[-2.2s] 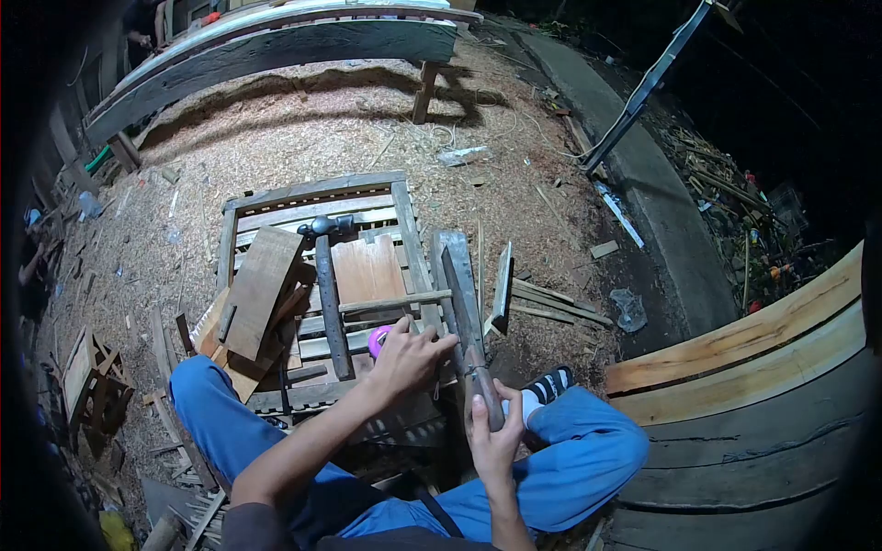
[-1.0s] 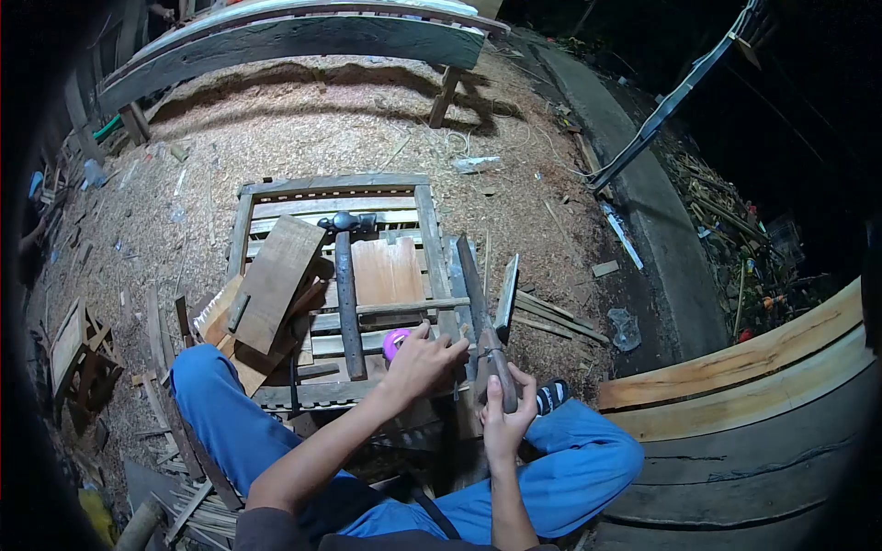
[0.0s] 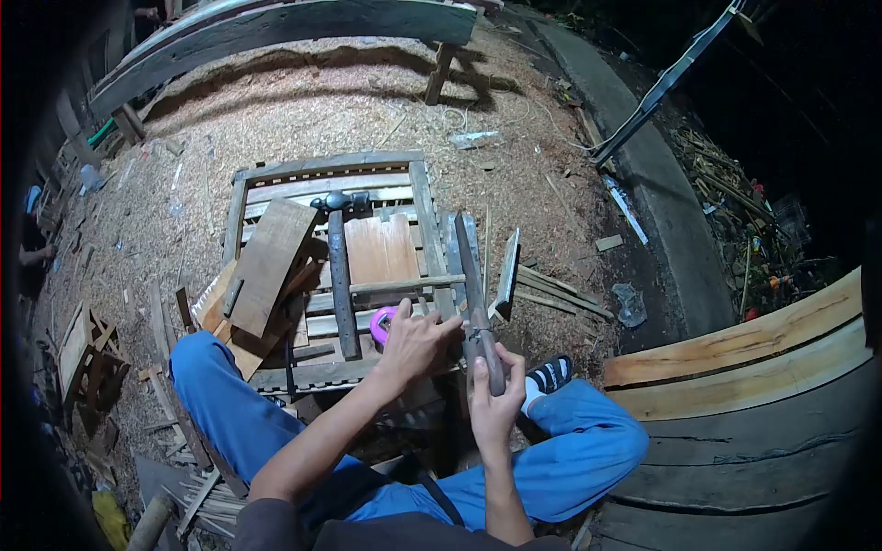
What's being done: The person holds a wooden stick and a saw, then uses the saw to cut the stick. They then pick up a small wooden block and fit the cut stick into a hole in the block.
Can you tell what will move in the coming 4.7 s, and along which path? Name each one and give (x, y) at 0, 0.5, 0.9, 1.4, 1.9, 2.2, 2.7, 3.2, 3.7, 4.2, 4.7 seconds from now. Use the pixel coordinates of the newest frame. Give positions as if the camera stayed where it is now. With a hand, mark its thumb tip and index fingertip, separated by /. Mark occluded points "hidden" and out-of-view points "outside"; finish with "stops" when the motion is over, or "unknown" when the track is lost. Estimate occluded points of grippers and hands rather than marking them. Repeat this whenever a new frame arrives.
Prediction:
hand saw with brown handle: (477, 314) (543, 347) (486, 312) (482, 309) (484, 324) (484, 330) (491, 364) (501, 334) (481, 319) (478, 312) (491, 363)
left hand: (454, 332)/(453, 321) (456, 329)/(454, 320) (455, 335)/(456, 325) (447, 339)/(462, 323) (451, 341)/(464, 324) (452, 340)/(463, 322) (449, 331)/(451, 309) (452, 323)/(446, 315) (440, 346)/(455, 329) (450, 356)/(458, 331) (456, 337)/(454, 323)
right hand: (480, 362)/(493, 353) (534, 430)/(556, 418) (493, 359)/(505, 351) (486, 354)/(501, 347) (479, 376)/(490, 370) (480, 392)/(494, 382) (502, 440)/(516, 432) (503, 413)/(526, 403) (484, 373)/(503, 364) (485, 360)/(494, 357) (501, 425)/(517, 416)

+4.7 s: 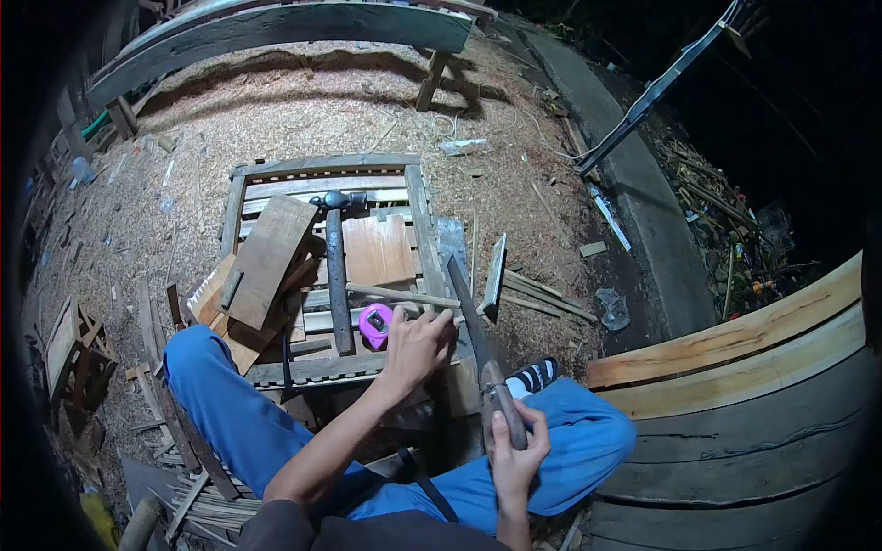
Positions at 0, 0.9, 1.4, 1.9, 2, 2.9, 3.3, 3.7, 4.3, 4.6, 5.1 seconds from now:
hand saw with brown handle: (484, 358) (400, 288) (401, 247) (366, 248) stops
short wooden stick: (455, 320) (331, 240) (320, 238) (366, 273) (380, 283) (405, 293) (392, 296) (390, 293) (388, 282) (384, 295) (389, 318)
left hand: (450, 333)/(448, 319) (311, 252)/(317, 256) (296, 248)/(315, 266) (343, 277)/(342, 309) (355, 287)/(355, 319) (381, 313)/(387, 298) (376, 311)/(370, 304) (377, 310)/(366, 303) (378, 298)/(367, 297) (375, 307)/(359, 303) (380, 330)/(361, 322)
right hand: (496, 416)/(511, 407) (403, 375)/(424, 361) (386, 298)/(399, 277) (407, 297)/(407, 269) (408, 302)/(407, 271) (420, 301)/(420, 287) (406, 301)/(405, 287) (408, 294)/(405, 285) (404, 285)/(407, 274) (398, 301)/(399, 287) (407, 326)/(400, 311)

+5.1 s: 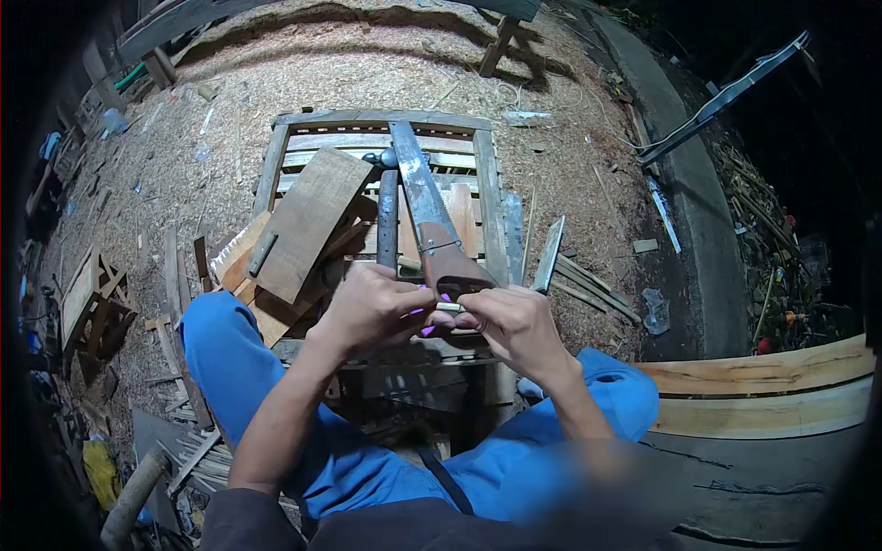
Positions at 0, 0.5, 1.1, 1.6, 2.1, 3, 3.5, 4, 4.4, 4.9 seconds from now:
short wooden stick: (449, 307) (452, 304) (447, 279) (471, 282) (468, 292) (459, 286) (450, 297) (455, 290) (453, 292) (422, 282)
left hand: (436, 320)/(416, 308) (450, 315)/(429, 298) (442, 294)/(429, 269) (446, 308)/(464, 275) (434, 310)/(450, 291) (437, 298)/(438, 284) (437, 312)/(425, 299) (440, 299)/(435, 286) (434, 300)/(432, 284) (312, 253)/(299, 227)
right hand: (469, 320)/(464, 302) (479, 313)/(470, 297) (470, 302)/(468, 279) (467, 300)/(479, 275) (463, 302)/(478, 273) (472, 293)/(475, 275) (468, 301)/(465, 284) (471, 297)/(471, 282) (465, 298)/(466, 282) (423, 296)/(426, 283)

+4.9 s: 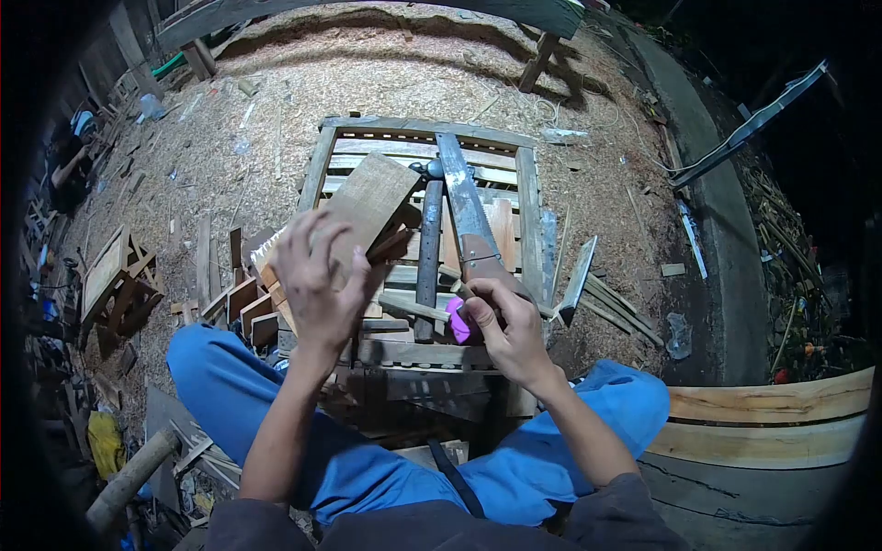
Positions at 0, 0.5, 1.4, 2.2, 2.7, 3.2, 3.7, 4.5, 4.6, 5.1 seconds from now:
short wooden stick: (464, 291) (445, 293) (401, 288) (377, 321) (370, 328) (373, 328) (372, 329) (383, 325) (383, 327) (374, 337)
box-shaped wooden block: (361, 218) (349, 228) (332, 246) (342, 279) (351, 268) (354, 267) stops
left hand: (360, 254)/(350, 229) (324, 262)/(305, 241) (375, 316)/(336, 263) (379, 369)/(357, 309) (368, 362)/(357, 308) (365, 359)/(354, 308) (368, 362)/(358, 308) (368, 355)/(364, 329) (371, 356)/(367, 333) (358, 350)/(357, 332)
right hand: (465, 304)/(467, 292) (452, 306)/(459, 291) (420, 295)/(415, 279) (402, 330)/(393, 315) (391, 335)/(381, 316) (393, 339)/(380, 320) (400, 340)/(377, 320) (400, 339)/(406, 319) (398, 334)/(403, 317) (385, 346)/(386, 325)

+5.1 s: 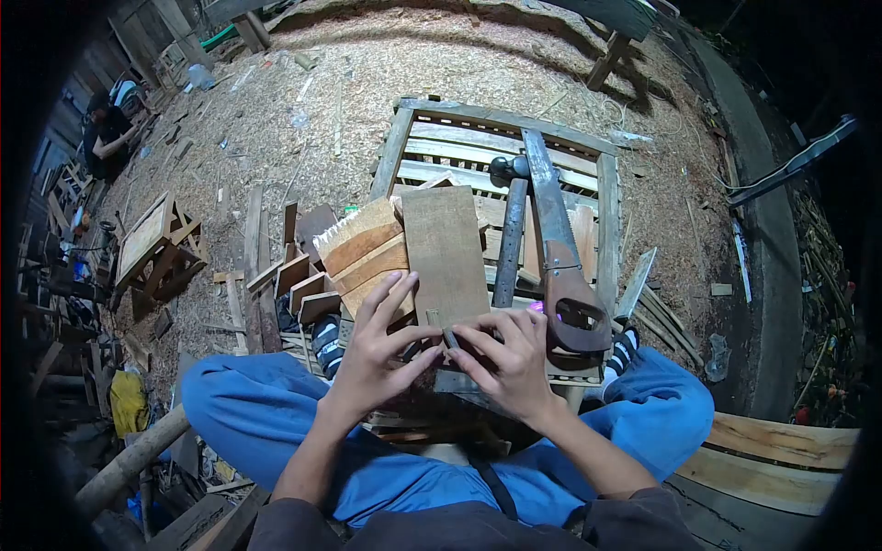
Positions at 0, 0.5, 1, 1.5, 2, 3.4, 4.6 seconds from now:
hand saw with brown handle: (557, 242) (557, 242) (557, 242) (557, 242) (557, 242) (676, 295) (631, 366)
short wooden stick: (451, 340) (457, 341) (468, 344) (451, 322) (432, 310) hidden (618, 347)
box-shaped wooden block: (445, 266) (446, 268) (446, 270) (445, 269) (440, 264) (429, 250) (429, 250)
left hand: (432, 352)/(433, 333) (446, 346)/(441, 325) (464, 356)/(461, 336) (453, 340)/(448, 321) (433, 327)/(429, 306) (576, 350)/(597, 332) (594, 367)/(616, 349)
right hand: (462, 351)/(465, 329) (464, 355)/(466, 333) (470, 360)/(475, 340) (473, 357)/(484, 314) (448, 360)/(463, 302) (669, 368)/(685, 347) (616, 436)/(624, 423)

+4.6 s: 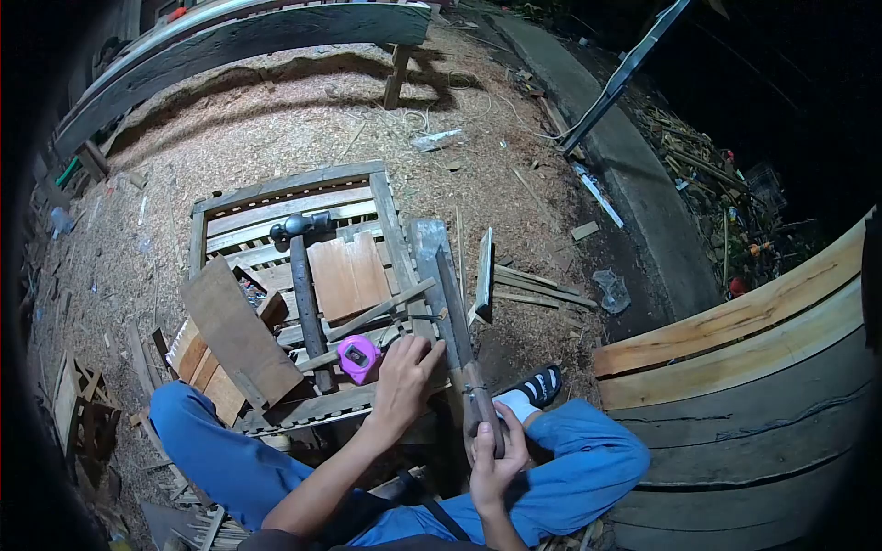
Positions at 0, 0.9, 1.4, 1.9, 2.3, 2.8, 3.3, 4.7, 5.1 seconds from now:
hand saw with brown handle: (466, 355) (465, 353) (460, 351) (457, 355) (457, 358) (458, 356) (462, 378) (464, 388) (462, 394)
right hand: (482, 425)/(491, 408) (489, 415)/(489, 399) (491, 410)/(491, 395) (487, 406)/(488, 390) (491, 406)/(490, 391) (486, 401)/(483, 389) (493, 432)/(493, 417) (496, 443)/(495, 429) (498, 447)/(497, 431)

